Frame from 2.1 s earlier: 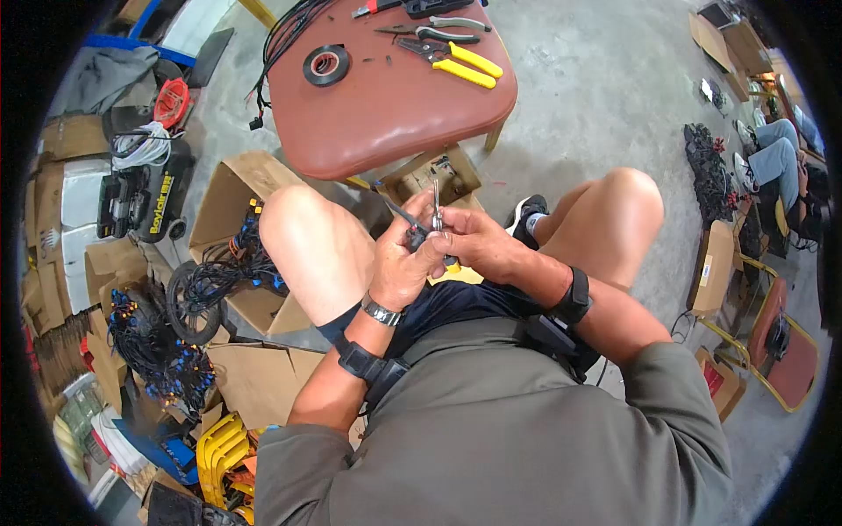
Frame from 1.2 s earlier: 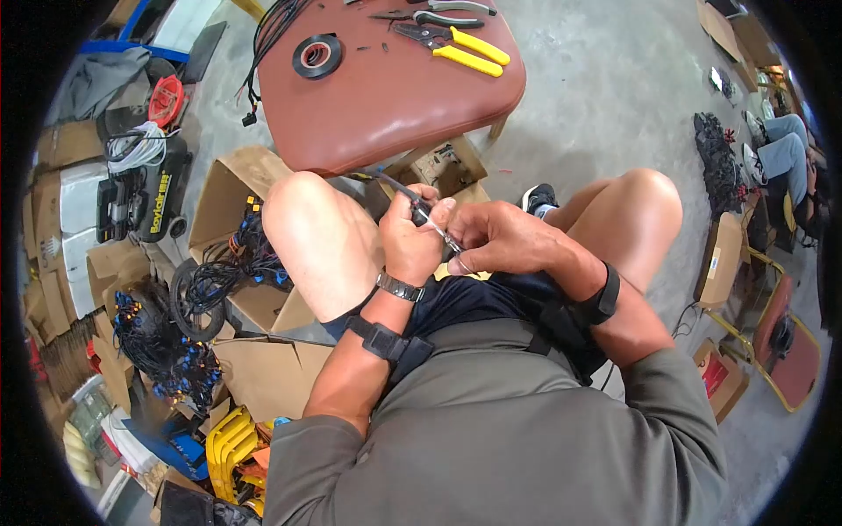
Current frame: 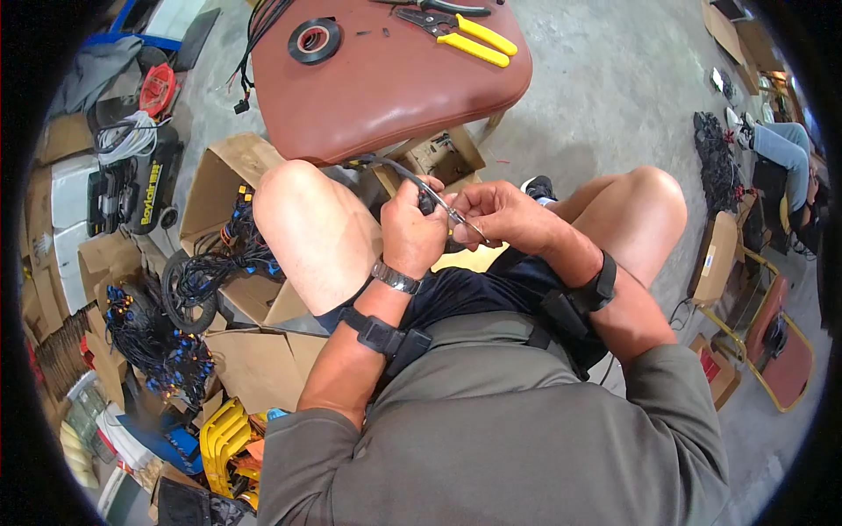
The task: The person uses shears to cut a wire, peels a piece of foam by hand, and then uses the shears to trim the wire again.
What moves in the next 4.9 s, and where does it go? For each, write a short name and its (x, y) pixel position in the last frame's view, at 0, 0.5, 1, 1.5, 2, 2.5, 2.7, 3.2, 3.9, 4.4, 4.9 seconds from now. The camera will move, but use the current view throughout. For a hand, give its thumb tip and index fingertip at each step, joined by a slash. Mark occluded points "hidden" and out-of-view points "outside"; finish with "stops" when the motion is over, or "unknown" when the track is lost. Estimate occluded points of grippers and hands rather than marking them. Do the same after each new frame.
small silver scissors: (457, 216) (460, 218) (459, 217) (477, 217) (461, 225) (461, 228) (467, 224) (474, 214) (460, 229) (466, 230) (477, 220)
black cable harness with yellow connector: (426, 200) (433, 204) (435, 206) (440, 213) (436, 208) (437, 210) (438, 211) (439, 210) (438, 210) (442, 214) (444, 216)
left hand: (446, 198)/(436, 188) (446, 210)/(439, 197) (452, 213)/(440, 200) (453, 217)/(445, 204) (453, 216)/(449, 203) (449, 220)/(450, 208) (452, 219)/(450, 206) stops
right hand: (458, 234)/(459, 229) (457, 233)/(455, 225) (460, 234)/(458, 231) (478, 231)/(485, 233) (464, 244)/(464, 233) (460, 250)/(461, 234) (463, 241)/(469, 237) (476, 227)/(491, 233) (457, 249)/(469, 234) (462, 250)/(468, 239) (480, 230)/(489, 238)

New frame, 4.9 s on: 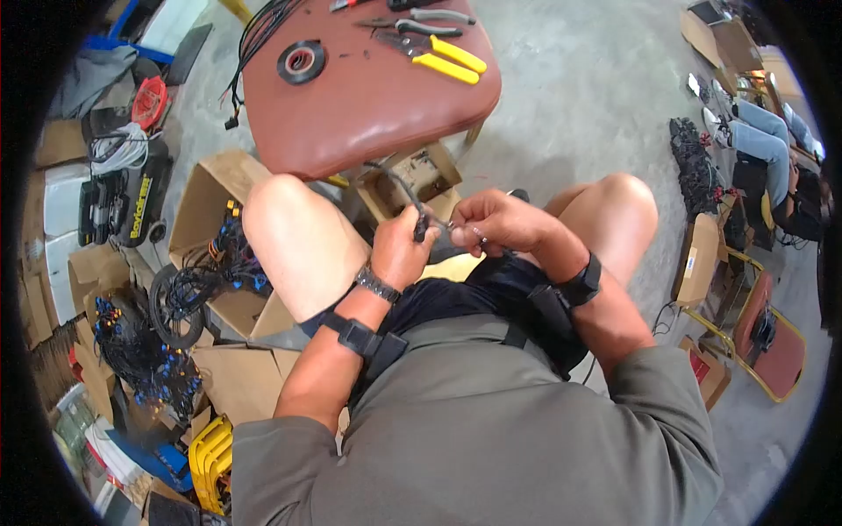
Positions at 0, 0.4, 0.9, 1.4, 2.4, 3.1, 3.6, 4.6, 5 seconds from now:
small silver scissors: (450, 227) (429, 224) (426, 209) (412, 204) (420, 184) (426, 189) (419, 195) (418, 220) (447, 171)
black cable harness with yellow connector: (421, 226) (410, 215) (405, 219) (409, 234) (432, 222) (435, 230) (396, 207) (386, 214) (401, 216)
left hand: (433, 231)/(426, 215) (424, 223)/(420, 210) (434, 229)/(424, 217) (430, 225)/(432, 242) (420, 205)/(436, 226) (426, 209)/(438, 229) (377, 190)/(408, 188) (369, 189)/(404, 196) (385, 193)/(413, 201)
right hand: (453, 236)/(462, 244) (431, 244)/(438, 229) (430, 224)/(434, 205) (417, 216)/(423, 195) (420, 213)/(432, 186) (430, 209)/(429, 178) (436, 215)/(444, 193) (439, 245)/(432, 229) (461, 195)/(458, 173)

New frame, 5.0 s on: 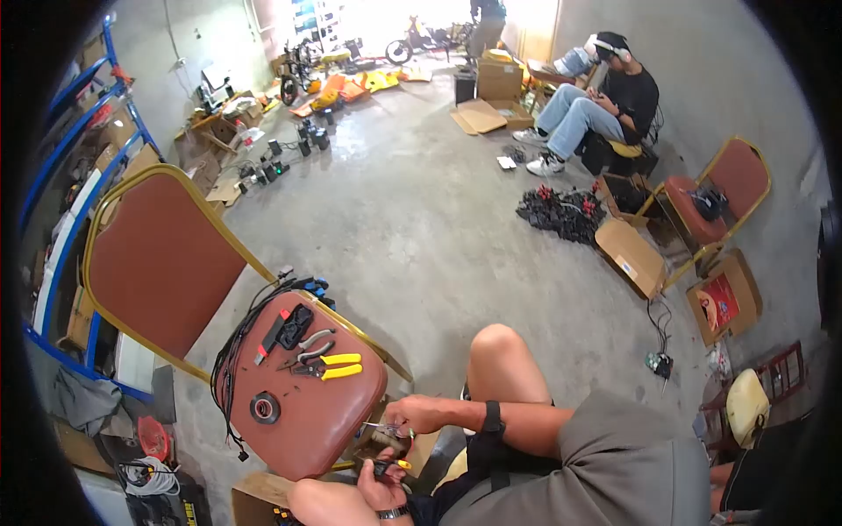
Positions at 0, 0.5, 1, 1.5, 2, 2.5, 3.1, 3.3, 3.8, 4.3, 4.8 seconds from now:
small silver scissors: (388, 426) (345, 425) (315, 414) (319, 408) stops
black cable harness with yellow connector: (382, 467) (404, 470) (404, 471) (395, 464) (391, 459) (388, 461) (398, 465) (399, 467) (406, 468) (399, 465) (396, 465)
left hand: (362, 460)/(382, 455) (393, 460)/(398, 461) (392, 460)/(398, 464) (382, 453)/(389, 457) (387, 460)/(388, 451) (392, 458)/(385, 453) (407, 463)/(397, 456) (409, 464)/(400, 458) (413, 467)/(406, 463) (407, 468)/(407, 461) (403, 465)/(400, 457)
right hand: (403, 434)/(393, 423) (363, 432)/(353, 423) (331, 413)/(322, 406) (402, 459)/(392, 449) (399, 458)/(398, 452) (409, 458)/(407, 454) (398, 454)/(400, 452) (402, 457)/(405, 453) (408, 457)/(411, 453) (403, 453)/(405, 451) (400, 452)/(399, 451)

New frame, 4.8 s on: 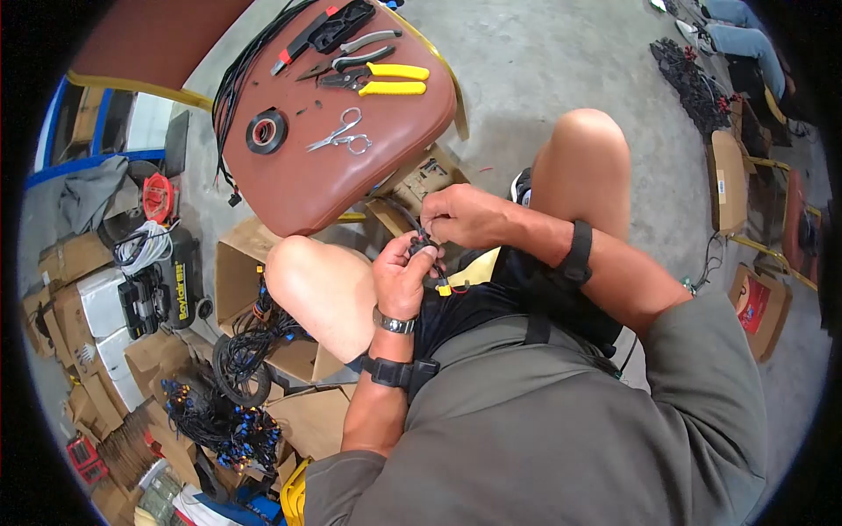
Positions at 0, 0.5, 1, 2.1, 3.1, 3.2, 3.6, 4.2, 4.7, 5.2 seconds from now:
small silver scissors: (339, 135) (339, 135) (337, 139) (434, 232) (407, 236) (406, 227) (421, 229) (427, 235) stops
black cable harness with yellow connector: (421, 246) (424, 248) (401, 245) (404, 234) (387, 236) (392, 233) (400, 233) (405, 234) stops
left hand: (429, 249)/(430, 236) (434, 251)/(433, 242) (416, 244)/(414, 237) (422, 231)/(414, 224) (399, 230)/(395, 223) (405, 228)/(400, 223) (418, 225)/(411, 223) (420, 230)/(414, 218) (421, 234)/(414, 218) (420, 237)/(417, 223)
right hand: (435, 230)/(433, 227) (434, 228)/(434, 228) (356, 136)/(341, 126) (433, 247)/(425, 241) (421, 257)/(411, 237) (422, 255)/(406, 238) (427, 254)/(418, 247) (437, 243)/(430, 246) (440, 234)/(434, 241) (441, 235)/(441, 243)

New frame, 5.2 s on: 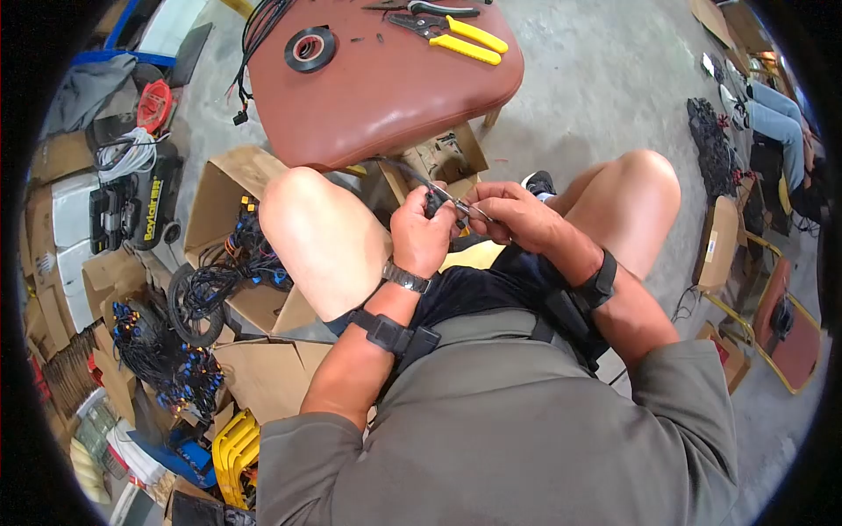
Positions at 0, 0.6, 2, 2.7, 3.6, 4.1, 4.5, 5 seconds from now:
small silver scissors: (463, 205) (461, 201) (460, 203) (453, 182) (432, 130) (389, 82) (405, 78) (405, 78)
black cable harness with yellow connector: (434, 201) (434, 200) (432, 200) (432, 208) (435, 202) (427, 209) (438, 215) (446, 214)
left hand: (447, 206)/(447, 190) (452, 199)/(450, 188) (449, 200)/(447, 188) (453, 211)/(447, 195) (456, 207)/(452, 197) (449, 214)/(445, 196) (458, 217)/(453, 205) (463, 224)/(462, 212)
right hand: (476, 209)/(472, 217) (474, 204)/(463, 210) (471, 204)/(465, 215) (463, 192)/(454, 184) (451, 147)/(449, 127) (419, 97)/(417, 94) (448, 205)/(448, 192) (461, 196)/(464, 197)

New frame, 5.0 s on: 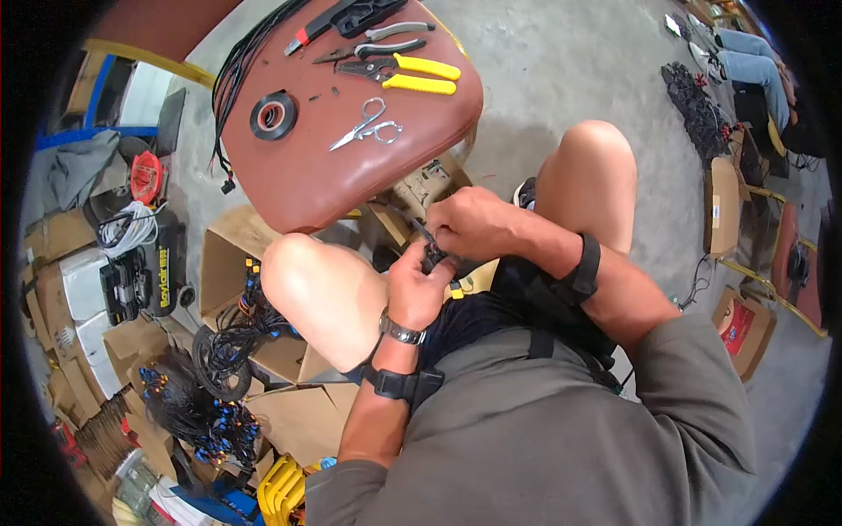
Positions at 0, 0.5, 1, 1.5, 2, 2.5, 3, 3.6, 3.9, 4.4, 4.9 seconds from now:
black cable harness with yellow connector: (433, 254) (429, 256) (432, 256) (433, 257) (430, 258) (415, 243) (438, 244) (406, 202) (415, 204) (418, 197) (425, 203)
left hand: (452, 260)/(449, 248) (448, 261)/(449, 248) (450, 259)/(443, 254) (452, 262)/(444, 257) (446, 264)/(441, 253) (424, 242)/(425, 235) (408, 233)/(403, 223) (408, 241)/(404, 229) (424, 237)/(420, 237) (438, 234)/(436, 240) (441, 239)/(448, 243)
right hand: (443, 235)/(446, 235) (443, 226)/(445, 225) (443, 234)/(443, 238) (447, 233)/(448, 235) (445, 232)/(443, 232) (441, 235)/(436, 237) (463, 235)/(450, 232) (455, 207)/(440, 197) (427, 233)/(433, 234) (432, 222)/(428, 218) (443, 224)/(435, 223)

